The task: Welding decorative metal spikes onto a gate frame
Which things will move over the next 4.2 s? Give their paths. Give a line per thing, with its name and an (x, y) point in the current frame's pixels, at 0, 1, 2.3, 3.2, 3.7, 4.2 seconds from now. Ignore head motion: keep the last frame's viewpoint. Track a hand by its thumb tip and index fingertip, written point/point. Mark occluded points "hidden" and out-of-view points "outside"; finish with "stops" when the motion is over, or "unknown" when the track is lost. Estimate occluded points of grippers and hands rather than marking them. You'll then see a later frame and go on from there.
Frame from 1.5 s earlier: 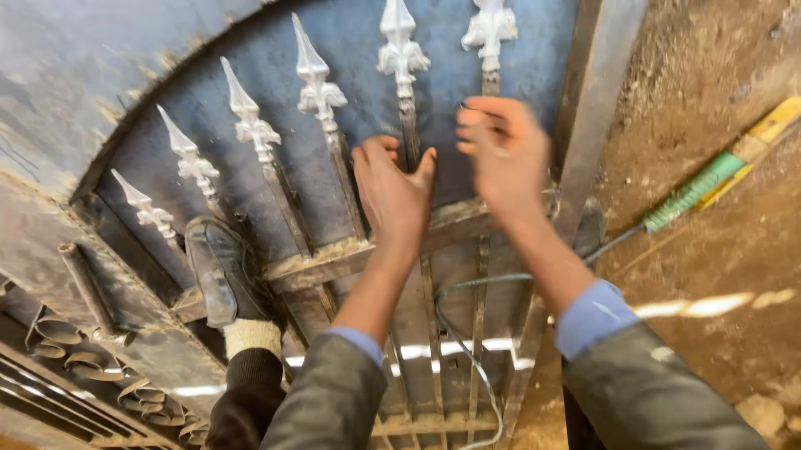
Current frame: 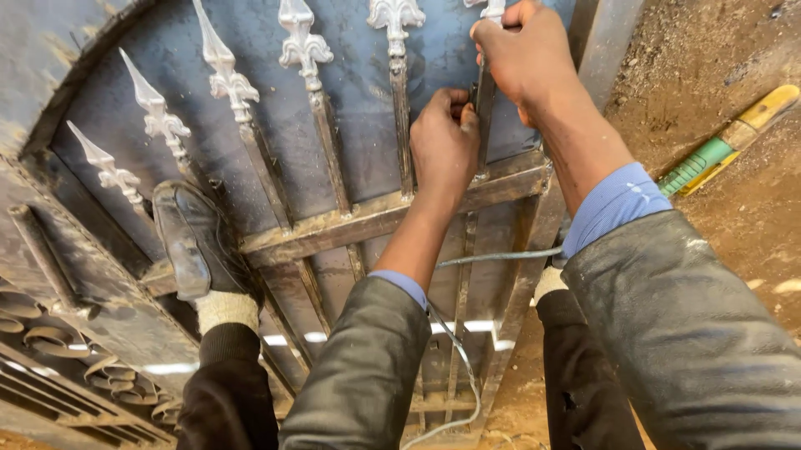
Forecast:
left hand: (465, 111)/(466, 99) (494, 99)/(474, 103) (470, 88)/(445, 98) (477, 115)/(449, 125) (481, 108)/(452, 113) (498, 96)/(457, 111)
right hand: (481, 36)/(491, 47) (483, 39)/(501, 46) (497, 168)/(500, 156) (470, 175)/(491, 164) (472, 148)/(492, 135) (473, 150)/(490, 141)

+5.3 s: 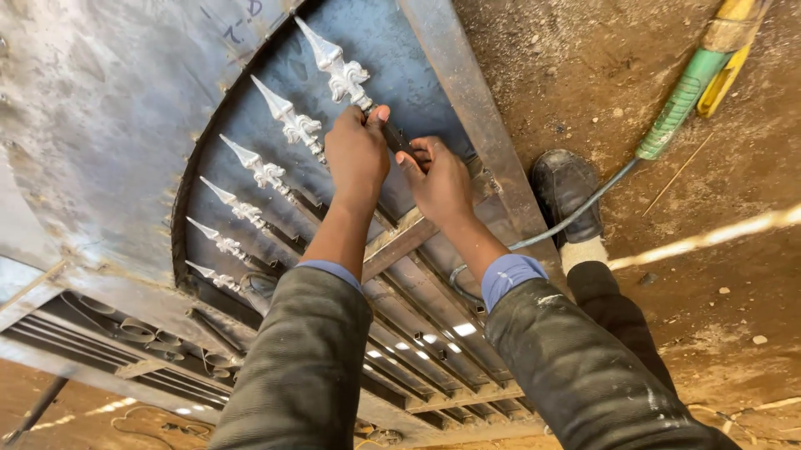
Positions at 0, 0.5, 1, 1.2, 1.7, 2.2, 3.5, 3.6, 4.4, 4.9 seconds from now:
left hand: (385, 105)/(370, 135) (387, 105)/(372, 126) (397, 192)/(390, 195) (394, 294)/(392, 293) (331, 370)/(338, 367) (300, 304)/(281, 302) (274, 263)/(270, 274) (275, 262)/(271, 275) (235, 225)/(232, 237) (237, 229)/(237, 236)
right hand: (399, 154)/(413, 146) (396, 146)/(407, 135) (414, 139)/(419, 127) (430, 127)/(444, 124) (432, 215)/(451, 204) (454, 395)/(455, 398) (391, 365)/(393, 367) (392, 365)/(393, 365) (381, 366)/(380, 368) (374, 359)/(376, 360)

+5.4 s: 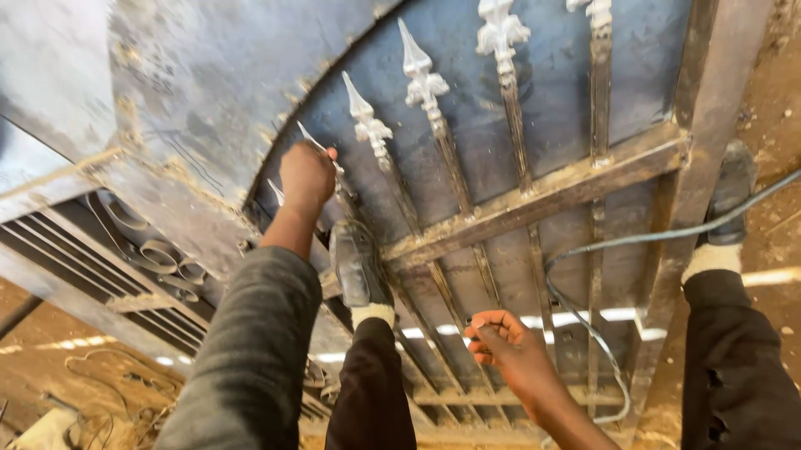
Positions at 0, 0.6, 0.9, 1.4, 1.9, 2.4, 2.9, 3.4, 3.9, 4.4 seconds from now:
small square metal tube piece: (362, 192) (368, 190) (371, 190) (444, 258) (456, 302) (507, 310) (412, 235) (323, 133) (336, 133) (338, 130)
left hand: (332, 149)/(319, 164) (318, 174)/(318, 190) (315, 186)/(317, 186) (353, 169)/(347, 186) (347, 159)/(331, 174) (358, 160)/(343, 183) (354, 155)/(355, 184) (331, 153)/(346, 164) (335, 163)/(348, 165) (332, 165)/(342, 164)
right hand: (480, 325)/(472, 324) (372, 214)/(357, 191) (370, 205)/(373, 190) (437, 278)/(449, 264) (448, 312)/(461, 300) (499, 326)/(514, 313) (406, 246)/(421, 234) (327, 149)/(329, 137) (335, 146)/(341, 133) (333, 142)/(342, 132)

